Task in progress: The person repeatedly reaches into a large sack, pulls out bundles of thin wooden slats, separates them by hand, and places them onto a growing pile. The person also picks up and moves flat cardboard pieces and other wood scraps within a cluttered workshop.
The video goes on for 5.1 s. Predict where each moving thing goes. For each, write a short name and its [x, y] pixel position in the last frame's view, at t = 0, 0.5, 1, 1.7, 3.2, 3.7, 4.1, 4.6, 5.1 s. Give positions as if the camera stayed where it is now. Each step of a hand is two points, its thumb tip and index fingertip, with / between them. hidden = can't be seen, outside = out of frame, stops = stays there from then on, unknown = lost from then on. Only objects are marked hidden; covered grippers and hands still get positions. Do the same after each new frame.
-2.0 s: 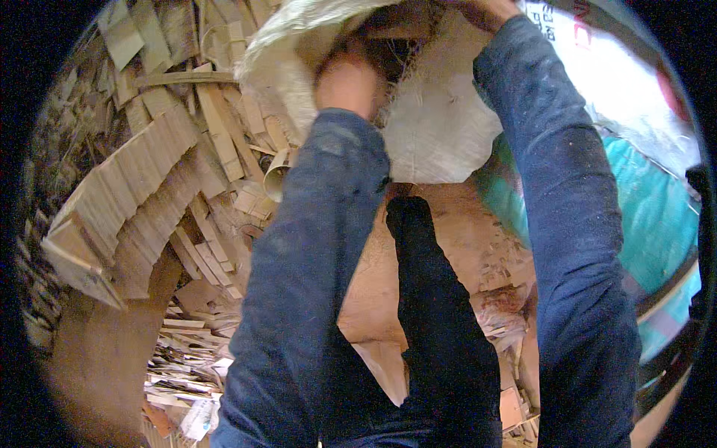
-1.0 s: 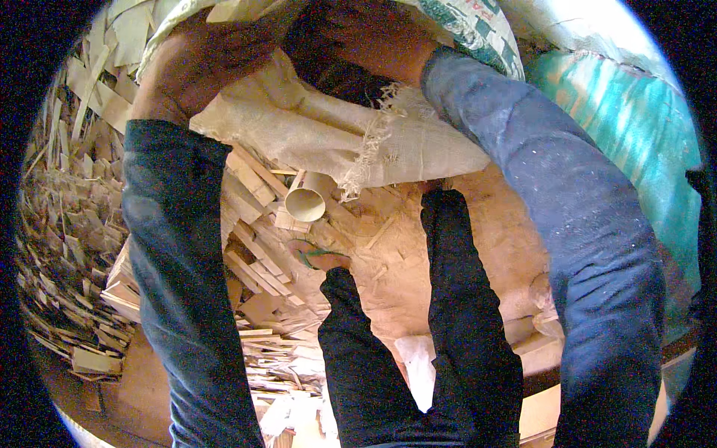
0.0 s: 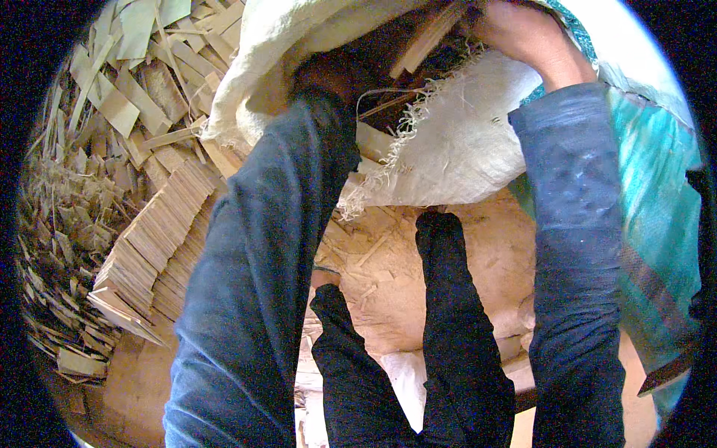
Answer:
white woven sack with green print: [403, 101] [412, 99] [414, 103] [425, 84] [396, 84] stops
bundle of thin plywood slats: hidden hidden hidden hidden [397, 301] [266, 330] [300, 351] [310, 335] [311, 318]
plywood piece with black printed symbols: hidden hidden hidden hidden [622, 225] [342, 299] [333, 320] [323, 324] [328, 309]
right hand: [471, 11]/outside outside outside [493, 9]/outside [658, 283]/[666, 204] [372, 305]/[348, 220] [348, 336]/[338, 283] [343, 321]/[325, 301] [343, 321]/[367, 275]

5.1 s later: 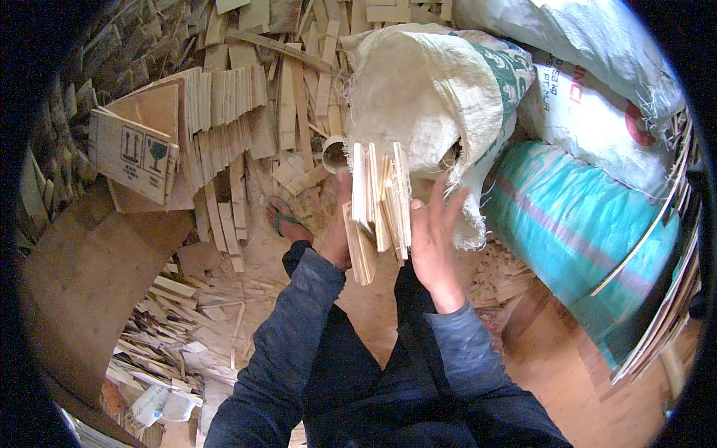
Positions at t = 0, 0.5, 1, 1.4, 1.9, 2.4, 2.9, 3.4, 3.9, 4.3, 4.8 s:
bundle of thin plywood slats: [379, 207] [392, 197] [401, 190] [378, 193] [389, 191] [399, 193] [362, 178] [313, 143] [322, 177] [319, 200] [319, 203]
plywood piece with black printed symbols: [402, 199] [415, 183] [422, 177] [405, 180] [415, 174] [420, 173] [388, 166] [328, 118] [352, 161] hidden hidden
left hand: [338, 170]/[385, 168] [359, 168]/[396, 172] [356, 169]/[394, 173] [348, 169]/[386, 164] [350, 162]/[393, 155] [361, 174]/[390, 170] [319, 159]/[365, 155] [267, 151]/[313, 126] [280, 159]/[311, 145] [269, 176]/[341, 154] [271, 176]/[337, 157]
right hand: [424, 202]/[440, 181] [401, 243]/[408, 160] [389, 196]/[404, 175] [382, 202]/[415, 167] [383, 203]/[409, 161] [403, 191]/[416, 177] [376, 229]/[400, 169] [392, 278]/[385, 240] [365, 187]/[366, 155] [345, 220]/[349, 192] [350, 230]/[352, 197]

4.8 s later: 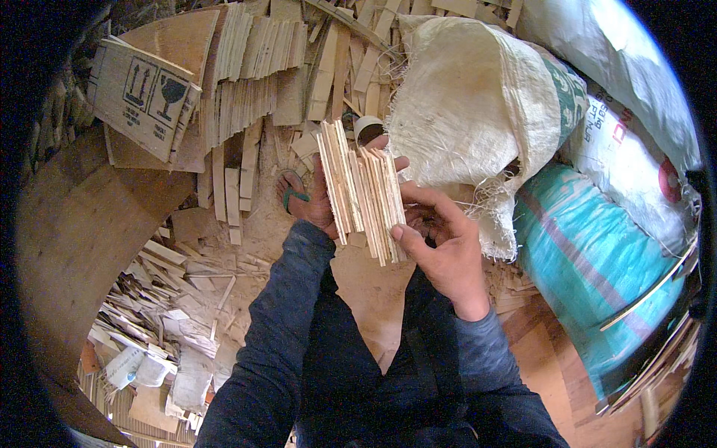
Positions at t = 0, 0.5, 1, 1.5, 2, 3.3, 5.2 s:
bundle of thin plywood slats: [361, 190] [354, 198] [351, 200] [350, 204] [365, 160] [379, 164] hidden
reddish-brown plywood square: hidden [388, 204] [392, 199] [416, 197] [490, 202] hidden hidden
left hand: [308, 147]/[383, 141] [315, 150]/[381, 143] [312, 147]/[381, 149] [309, 154]/[374, 149] [316, 140]/[355, 130] [326, 138]/[398, 127] unknown
right hand: [398, 229]/[404, 192] [395, 252]/[399, 215] [403, 249]/[418, 203] [432, 214]/[451, 202] [506, 206]/[519, 182] [401, 203]/[415, 164] unknown

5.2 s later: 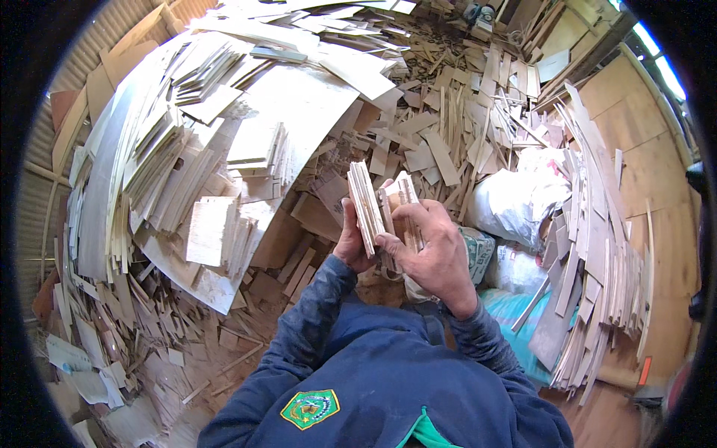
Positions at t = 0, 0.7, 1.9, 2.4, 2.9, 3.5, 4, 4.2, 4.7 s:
white woven sack with green print: [473, 255] [473, 255] [473, 255] [473, 255] [473, 255] [461, 269] [464, 266] [464, 268] [459, 271]
bundle of thin plywood slats: [383, 211] [313, 202] [214, 215] [202, 217] hidden hidden hidden hidden hidden
left hand: [339, 196]/[388, 184] [273, 191]/[337, 183] [209, 197]/[218, 199] [174, 202]/[160, 188] [386, 276]/[386, 270] [437, 265]/[434, 253] [437, 257]/[437, 253] [448, 262]/[450, 259] [470, 246]/[473, 240]
right hand: [393, 238]/[402, 216] [299, 239]/[305, 206] [207, 216]/[240, 196] [238, 220]/[252, 214] [429, 286]/[427, 286] [471, 280]/[474, 282] [455, 262]/[456, 257] stops

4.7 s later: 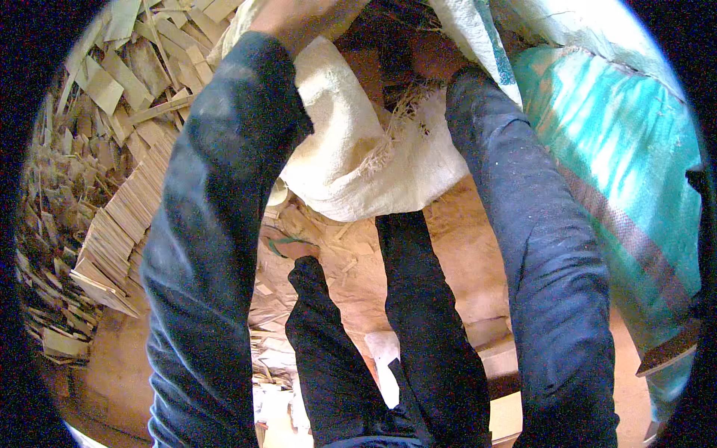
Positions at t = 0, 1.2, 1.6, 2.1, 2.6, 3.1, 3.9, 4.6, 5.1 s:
white woven sack with green print: [381, 106] [356, 78] [357, 87] [307, 69] [252, 66] [206, 91] [99, 297] stops
white plywood square: hidden hidden hidden [402, 80] [398, 116] [394, 145] [274, 261] outside hidden
left hand: outside outside outside [308, 49]/[318, 22] [340, 133]/[326, 106] [341, 177]/[320, 158] [260, 245]/[276, 242] outside outside

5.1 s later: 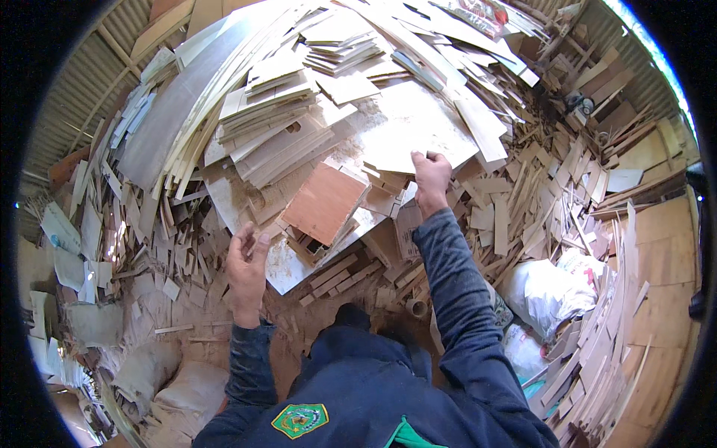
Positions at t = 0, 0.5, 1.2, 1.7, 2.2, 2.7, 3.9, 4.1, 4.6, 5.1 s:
bundle of thin plywood slats: [324, 203] [324, 203] [324, 203] [324, 203] [319, 213] [325, 216] [255, 373] [228, 387] [163, 355] [95, 317]
white plywood square: [398, 146] [384, 161] [384, 181] [401, 189] [410, 220] [379, 245] [297, 341] [255, 355] [168, 328] [112, 285]
tall stack of plywood squares: [319, 230] [319, 230] [319, 230] [319, 230] [325, 221] [323, 237] [259, 371] [233, 384] [175, 359] [109, 323]
stack of pale plywood squares: [389, 179] [389, 179] [390, 186] [399, 199] [397, 239] [367, 266] [313, 371] [267, 382] [154, 368] [101, 308]
left hand: [260, 231]/[250, 223] [357, 126]/[352, 142] [388, 168]/[381, 180] [329, 116]/[334, 130] [284, 235]/[288, 222] [295, 232]/[299, 228] [260, 386]/[262, 369] [241, 396]/[248, 378] [180, 380]/[189, 360] [117, 341]/[127, 330]
right hand: [418, 150]/[424, 154] [406, 159]/[415, 178] [414, 172]/[407, 189] [431, 182]/[413, 187] [433, 217]/[406, 216] [399, 249]/[379, 243] [302, 330]/[293, 310] [254, 343]/[250, 326] [156, 325]/[171, 324] [104, 280]/[113, 284]

